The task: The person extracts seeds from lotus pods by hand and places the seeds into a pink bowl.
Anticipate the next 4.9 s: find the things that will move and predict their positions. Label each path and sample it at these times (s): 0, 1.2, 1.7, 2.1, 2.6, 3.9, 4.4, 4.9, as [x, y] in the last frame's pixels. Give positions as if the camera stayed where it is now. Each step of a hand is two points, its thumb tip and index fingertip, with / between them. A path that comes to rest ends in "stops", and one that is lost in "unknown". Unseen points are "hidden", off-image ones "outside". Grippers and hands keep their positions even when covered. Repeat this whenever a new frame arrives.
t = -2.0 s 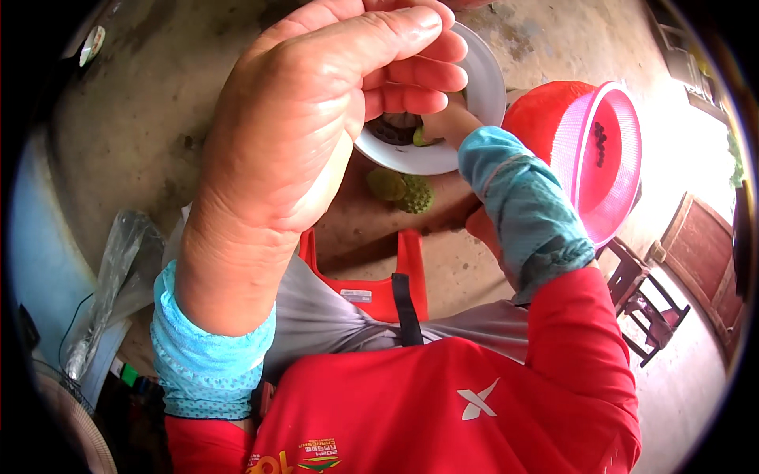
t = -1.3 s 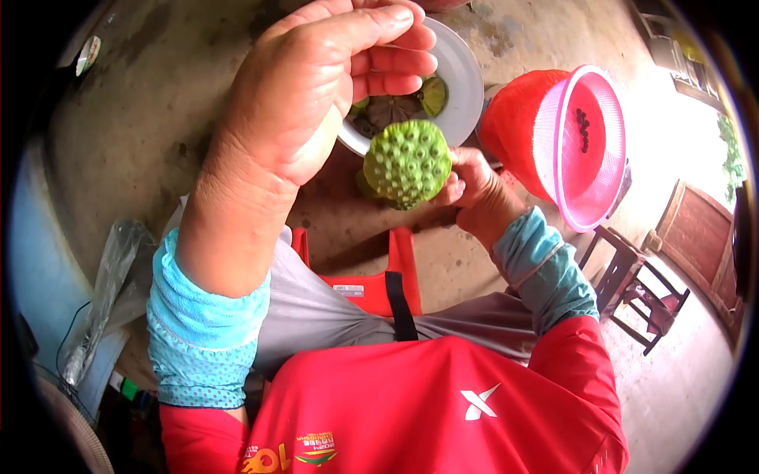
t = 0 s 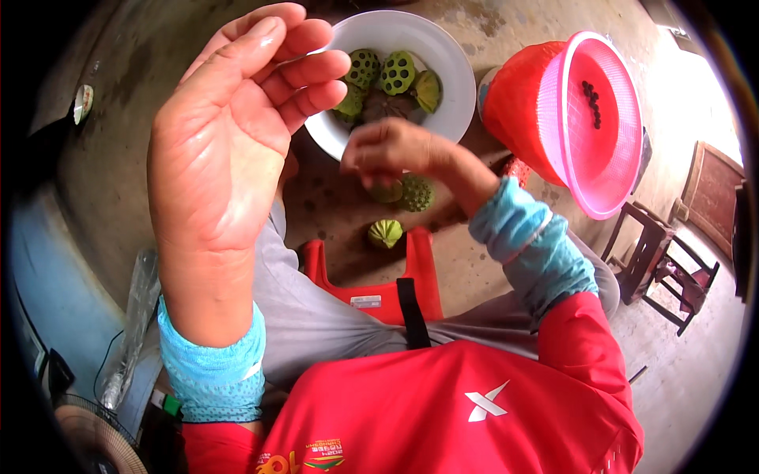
bumpy green lotus pod: [347, 101] hidden [344, 107] [349, 100] [356, 91] [392, 225] [394, 216] [394, 216]
green lotus pod with dark seeds: hidden hidden hidden hidden hidden [409, 132] [401, 121] [366, 116]
left hand: [255, 27]/[300, 9] [252, 27]/[300, 2] [239, 35]/[274, 21] [252, 41]/[288, 27] [251, 31]/[289, 10] [298, 25]/[325, 18] [293, 23]/[328, 15] [327, 29]/[340, 27]
right hand: [355, 164]/[355, 167] [373, 106]/[369, 102] [353, 102]/[345, 92] [349, 104]/[342, 94] [375, 98]/[363, 85] [372, 207]/[371, 200] [417, 124]/[414, 116] [425, 122]/[410, 88]

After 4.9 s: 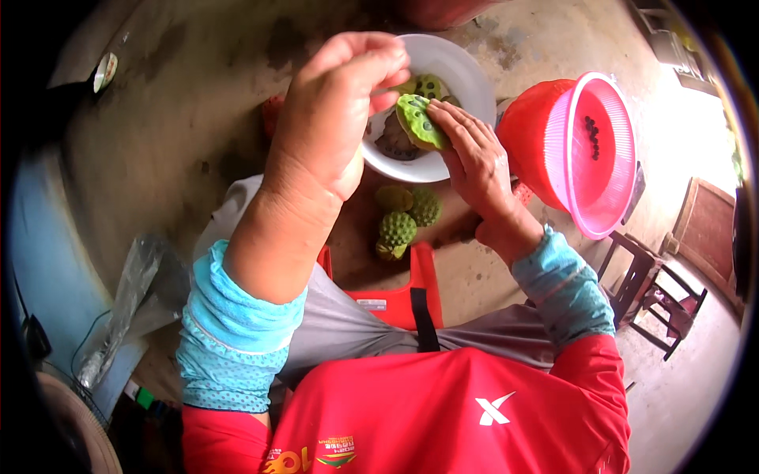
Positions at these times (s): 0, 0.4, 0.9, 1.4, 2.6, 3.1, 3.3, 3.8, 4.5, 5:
green lotus pod with dark seeds: [421, 122] [588, 132] [656, 182] [674, 194] [662, 180] [654, 204] [675, 229] [683, 225] [649, 196] [659, 215]
handful of dark lotus seeds: hidden hidden hidden hidden [566, 97] hidden hidden hidden hidden [514, 113]
left hand: [392, 47]/[397, 48] [474, 101]/[474, 76] [491, 103]/[474, 64] [472, 88]/[474, 65] [475, 85]/[476, 58] [475, 112]/[477, 84] [481, 123]/[480, 100] [479, 119]/[482, 92] [492, 112]/[479, 76] [473, 110]/[466, 82]
right hand: [444, 140]/[436, 109] [492, 153]/[522, 100] [534, 94]/[508, 77] [516, 99]/[496, 102] [580, 86]/[560, 89] [506, 99]/[491, 91] [505, 104]/[490, 102] [496, 117]/[512, 106] [546, 90]/[524, 87] [502, 114]/[486, 94]

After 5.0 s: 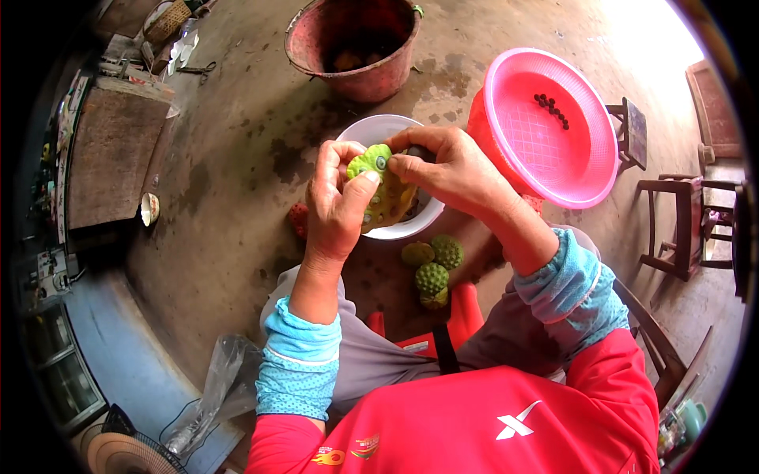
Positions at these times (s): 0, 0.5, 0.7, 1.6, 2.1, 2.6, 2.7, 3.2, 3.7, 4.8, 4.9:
green lotus pod with dark seeds: [379, 187] [385, 198] [385, 201] [385, 199] [374, 180] [353, 146] [355, 150] [361, 165] [363, 170] [352, 160] [347, 158]
handful of dark lotus seeds: [414, 153] [420, 158] [422, 157] [415, 162] [438, 139] hidden hidden hidden hidden [419, 152] [424, 151]
left hand: [370, 175]/[363, 157] [369, 182]/[372, 164] [359, 175]/[374, 159] [360, 160]/[374, 171] [322, 138]/[359, 136] [331, 139]/[337, 125] [336, 143]/[337, 128] [360, 156]/[348, 137] [358, 153]/[349, 138] [334, 143]/[340, 127] [329, 142]/[337, 126]
right hand: [398, 162]/[391, 152] [401, 172]/[397, 171] [398, 170]/[397, 175] [381, 188]/[404, 174] [443, 117]/[429, 130] [387, 161]/[387, 173] [391, 153]/[390, 162] [398, 159]/[396, 157] [397, 157]/[397, 159] [419, 140]/[411, 139] [426, 138]/[414, 130]

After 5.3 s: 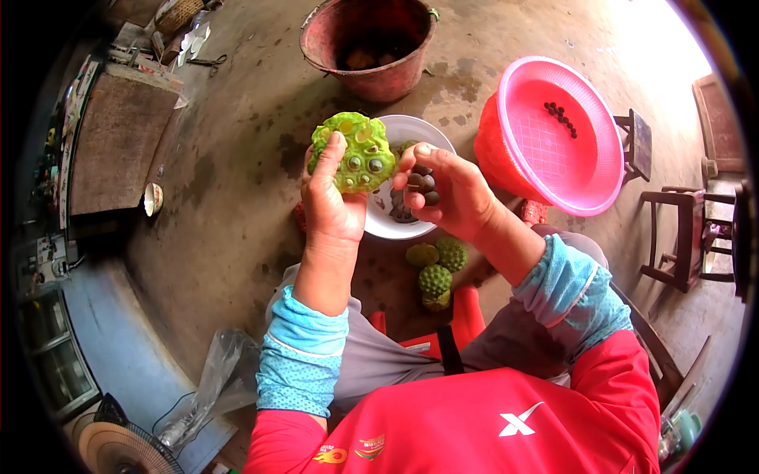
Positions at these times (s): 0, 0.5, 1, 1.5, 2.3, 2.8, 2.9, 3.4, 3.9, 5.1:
green lotus pod with dark seeds: [352, 152] [359, 154] [383, 145] [386, 138] [366, 147] [357, 141] [360, 141] [359, 139] [382, 135] [380, 129]
handful of dark lotus seeds: [423, 186] [540, 121] [555, 168] [555, 168] hidden hidden hidden hidden hidden hidden
left hand: [333, 136]/[343, 124] [336, 136]/[348, 124] [357, 128]/[366, 122] [379, 135]/[377, 114] [338, 147]/[365, 128] [346, 143]/[342, 119] [346, 143]/[342, 117] [335, 135]/[348, 120] [380, 154]/[366, 128] [377, 149]/[363, 130]
right hand: [421, 148]/[408, 163] [531, 94]/[525, 89] [467, 145]/[459, 150] [430, 142]/[424, 151] [405, 144]/[409, 163] [385, 160]/[410, 147] [383, 168]/[412, 154] [434, 127]/[421, 125] [410, 149]/[403, 140] [388, 151]/[412, 148]

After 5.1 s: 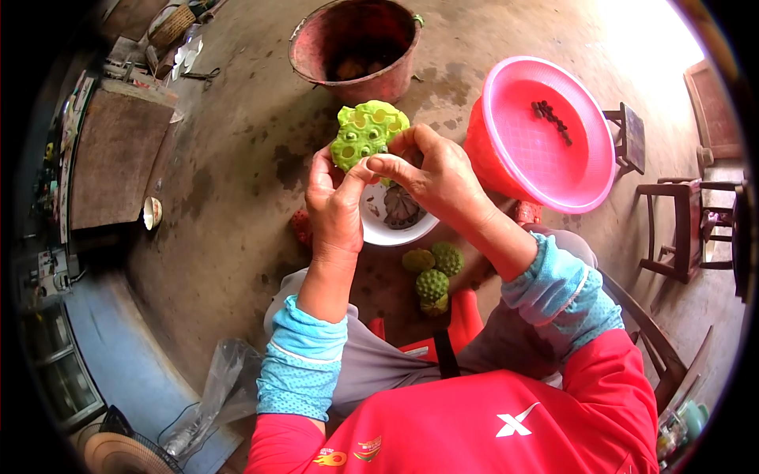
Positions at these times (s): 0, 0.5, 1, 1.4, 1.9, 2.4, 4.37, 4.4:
green lotus pod with dark seeds: [369, 139] [375, 143] [329, 49] hidden hidden hidden hidden hidden
small green lotus pod: hidden hidden [430, 174] [430, 174] [422, 169] [413, 163] [462, 281] [462, 281]
handful of dark lotus seeds: hidden hidden [482, 116] [535, 130] [540, 147] [515, 140] [514, 153] [514, 152]
left hand: [367, 158]/[353, 140] [360, 161]/[359, 140] [315, 66]/[322, 66] [397, 165]/[396, 163] [427, 177]/[409, 169] [380, 165]/[393, 158] [396, 196]/[378, 191] [400, 197]/[379, 191]
right hand: [377, 160]/[401, 155] [404, 154]/[410, 152] [489, 90]/[466, 96] [547, 101]/[524, 102] [544, 121]/[522, 126] [514, 109]/[495, 116] [503, 123]/[487, 130] [504, 123]/[487, 131]

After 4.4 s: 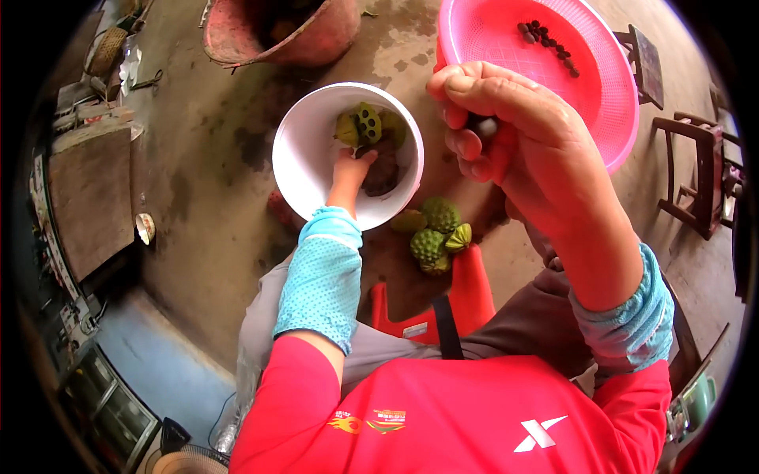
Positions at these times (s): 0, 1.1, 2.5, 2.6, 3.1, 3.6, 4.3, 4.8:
dried brown lotus pod: [378, 171] [312, 197] [314, 239] [318, 237] [346, 202] [361, 188] [332, 212] [339, 217]
handful of dark lotus seeds: [483, 124] hidden hidden hidden [515, 31] hidden hidden hidden
left hand: [373, 153]/[351, 149] [295, 161]/[358, 147] [309, 196]/[303, 162] [309, 190]/[307, 157] [318, 168]/[332, 128] [345, 171]/[338, 130] [338, 175]/[335, 143] [345, 174]/[334, 142]
right hand: [457, 78]/[433, 92] [340, 121]/[342, 128] [311, 201]/[331, 136] [314, 189]/[333, 137] [482, 17]/[487, 21] [425, 85]/[428, 66] [352, 191]/[374, 133] [381, 131]/[379, 131]

